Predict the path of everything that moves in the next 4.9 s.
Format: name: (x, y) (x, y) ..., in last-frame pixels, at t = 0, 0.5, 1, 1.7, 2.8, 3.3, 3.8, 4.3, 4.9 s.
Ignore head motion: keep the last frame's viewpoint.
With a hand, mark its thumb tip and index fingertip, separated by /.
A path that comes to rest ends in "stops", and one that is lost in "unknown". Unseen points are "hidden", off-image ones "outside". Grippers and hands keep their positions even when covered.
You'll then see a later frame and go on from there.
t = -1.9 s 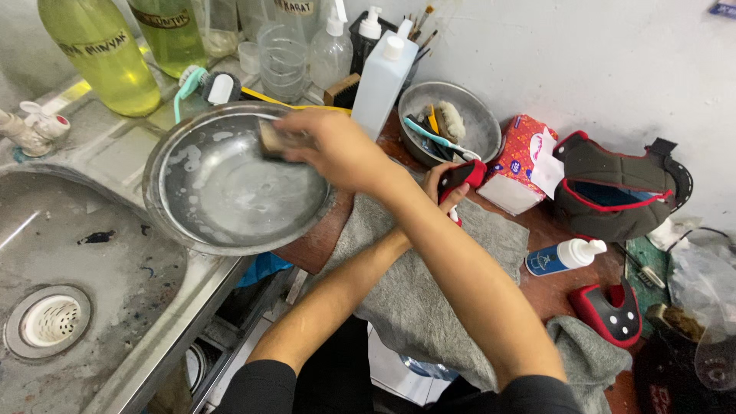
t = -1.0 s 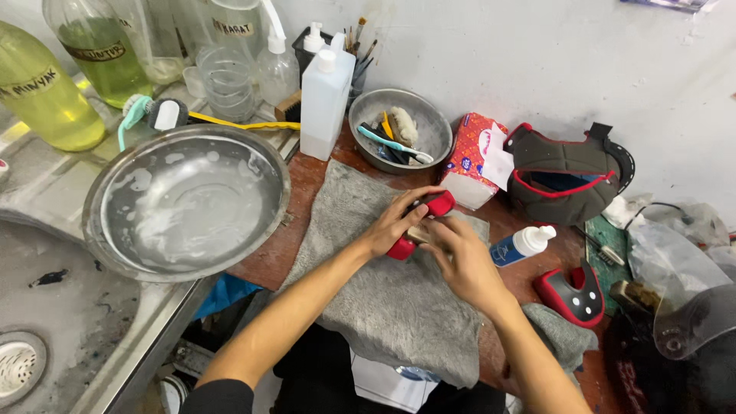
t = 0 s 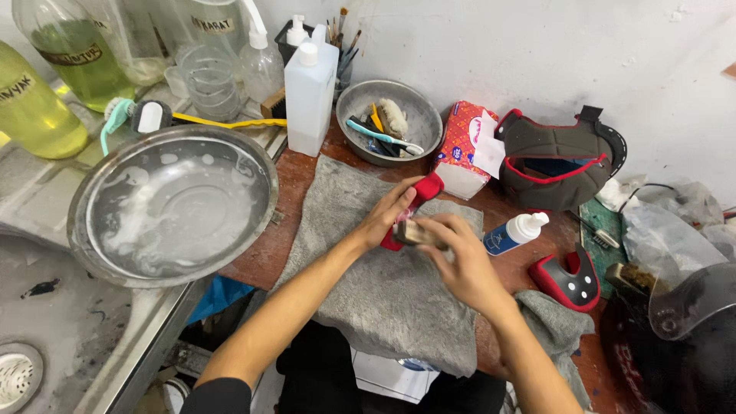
wooden scrub brush: (420, 235) (425, 220) (428, 210) (416, 215) (417, 221) (408, 229) (418, 215) (417, 211) (417, 225)
left hand: (416, 193)/(431, 182) (415, 193)/(429, 183) (410, 183)/(425, 175) (413, 185)/(427, 178) (409, 187)/(423, 176) (416, 183)/(428, 178) (412, 185)/(424, 175) (416, 187)/(429, 182) (412, 185)/(441, 198)
right hand: (419, 251)/(416, 225) (423, 238)/(422, 215) (428, 228)/(429, 205) (420, 230)/(414, 209) (413, 236)/(413, 210) (415, 245)/(404, 223) (416, 232)/(413, 208) (417, 228)/(415, 204) (425, 242)/(410, 216)

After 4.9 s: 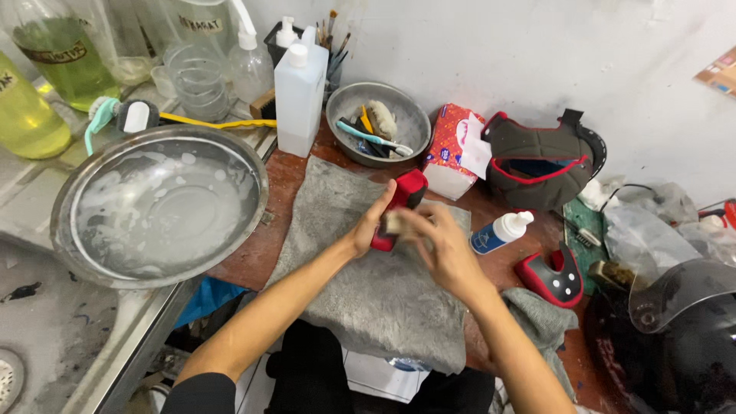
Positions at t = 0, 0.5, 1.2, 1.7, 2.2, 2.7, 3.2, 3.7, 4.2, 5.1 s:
red and black helmet cheek pad: (397, 205) (389, 207) (404, 207) (392, 205) (389, 201) (390, 197) (391, 211) (382, 203) (394, 211) (406, 230)
wooden scrub brush: (405, 224) (447, 237) (447, 241) stops
small grey wiping cloth: (541, 324) (541, 324) (412, 234) (388, 252) (377, 242) (388, 225) (409, 241) (477, 284) (468, 307) (468, 307)
white foam pump bottle with blue label: (499, 232) (499, 232) (499, 232) (499, 232) (499, 232) (499, 232) (499, 232) (499, 232) (496, 232) (441, 228)
left hand: (400, 185)/(428, 198) (385, 189)/(404, 175) (400, 200)/(426, 183) (386, 203)/(402, 179) (376, 194)/(393, 175) (374, 189)/(399, 175) (383, 192)/(403, 181) (368, 185)/(388, 176) (392, 181)/(414, 207) (417, 206)/(426, 207)
right hand: (414, 241)/(399, 215) (444, 259)/(465, 241) (424, 253)/(430, 221) (382, 278)/(387, 255) (377, 266)/(381, 237) (382, 244)/(384, 224) (420, 266)/(416, 226) (485, 313)/(479, 277) (483, 236)/(521, 205) (435, 248)/(428, 214)

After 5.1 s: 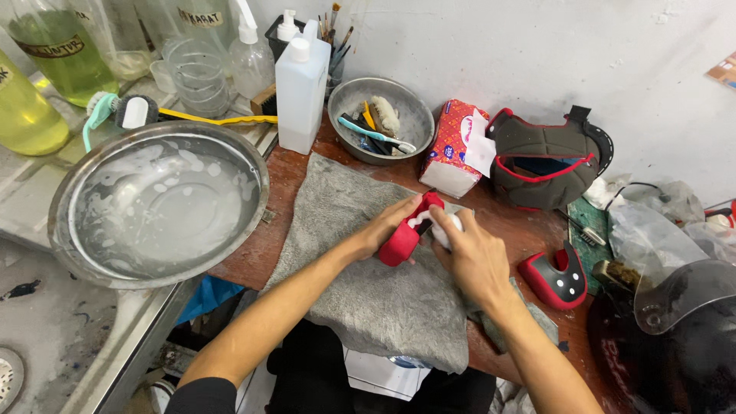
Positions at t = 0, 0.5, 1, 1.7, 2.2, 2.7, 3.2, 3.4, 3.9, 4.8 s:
red and black helmet cheek pad: (409, 230) (410, 231) (408, 222) (349, 215) (350, 190) (347, 216) (375, 226) (377, 229) (377, 228) (377, 234)
wooden scrub brush: (451, 247) (451, 247) (451, 247) (407, 160) (185, 207) (239, 104) (409, 195) (407, 201) (410, 197) (398, 209)
white foam pump bottle with blue label: (446, 229) (508, 215) stops
left hand: (422, 206)/(430, 206) (420, 206)/(432, 213) (413, 201)/(426, 205) (344, 188)/(356, 191) (350, 208)/(354, 192) (341, 191)/(356, 190) (376, 195)/(389, 188) (375, 196)/(391, 191) (379, 204)/(393, 197) (385, 205)/(396, 200)
right hand: (439, 248)/(432, 214) (496, 206)/(540, 181) (502, 216)/(556, 190) (407, 172)/(426, 151) (218, 208)/(198, 198) (274, 129)/(263, 88) (426, 208)/(408, 199) (428, 220)/(403, 207) (433, 216)/(404, 205) (415, 228)/(390, 219)

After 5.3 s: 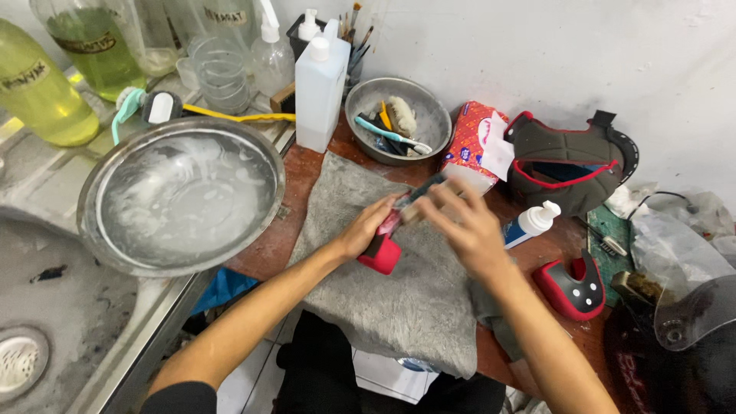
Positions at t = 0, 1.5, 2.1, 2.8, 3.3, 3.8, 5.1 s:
wooden scrub brush: (422, 197) (401, 259) (409, 224) (424, 207) (429, 198) (409, 219) (430, 205)
right hand: (442, 229)/(421, 206) (398, 276)/(390, 252) (426, 243)/(406, 235) (441, 232)/(424, 221) (444, 213)/(430, 202) (430, 233)/(408, 230) (448, 223)/(429, 212)

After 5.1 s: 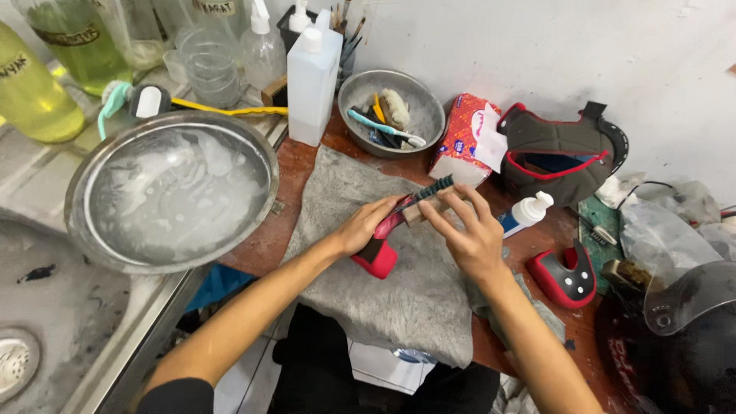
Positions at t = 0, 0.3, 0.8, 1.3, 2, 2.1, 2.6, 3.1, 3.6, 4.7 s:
red and black helmet cheek pad: (383, 237) (382, 240) (378, 243) (380, 240) (377, 248) (382, 239) (382, 243) (382, 237) hidden (375, 224)
wooden scrub brush: (428, 199) (426, 203) (402, 224) (419, 209) (399, 223) (427, 203) (463, 209) (464, 232) stops
small grey wiping cloth: (520, 310) (520, 310) (520, 310) (520, 310) (520, 310) (520, 310) (520, 310) (511, 301) (395, 224) (400, 242)
left hand: (395, 204)/(412, 202) (394, 206)/(410, 204) (398, 208)/(416, 207) (392, 205)/(411, 205) (397, 205)/(417, 204) (396, 205)/(414, 204) (399, 209)/(422, 203) (386, 202)/(415, 196) (386, 193)/(410, 180) (365, 195)/(385, 201)
right hand: (445, 217)/(426, 207) (448, 215)/(428, 202) (417, 251)/(394, 242) (434, 227)/(418, 219) (411, 245)/(391, 243) (437, 225)/(426, 213) (451, 224)/(476, 210) (531, 307)/(526, 301) (356, 262)/(356, 228) (395, 234)/(398, 222)

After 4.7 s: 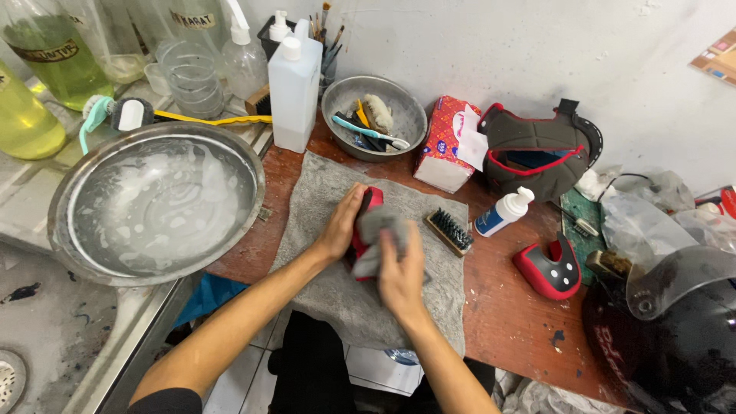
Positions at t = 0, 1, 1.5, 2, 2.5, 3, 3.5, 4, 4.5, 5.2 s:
red and black helmet cheek pad: (363, 228) (364, 234) (366, 236) (365, 216) (367, 212) (363, 228) (372, 238) stops
small grey wiping cloth: (384, 239) (412, 211) (383, 239) (376, 231) (383, 240) (497, 285) (485, 294) stops
white foam pump bottle with blue label: (503, 213) (503, 213) (503, 213) (503, 213) (503, 213) (503, 213) (514, 204) (407, 224) (489, 192) (478, 203)
left hand: (353, 200)/(373, 204) (353, 198)/(370, 206) (360, 204)/(376, 211) (353, 205)/(363, 196) (356, 200)/(367, 198) (362, 209)/(369, 202) (382, 213)/(400, 195) (382, 214)/(400, 190) (382, 215)/(398, 186) (375, 212)/(394, 185)
right hand: (383, 236)/(386, 225) (386, 242)/(400, 221) (353, 274)/(365, 252) (346, 268)/(367, 257) (357, 270)/(365, 257) (491, 295)/(503, 269) (505, 207)/(529, 196) (400, 243)/(396, 199) (466, 193)/(503, 163) (453, 259)/(469, 241)

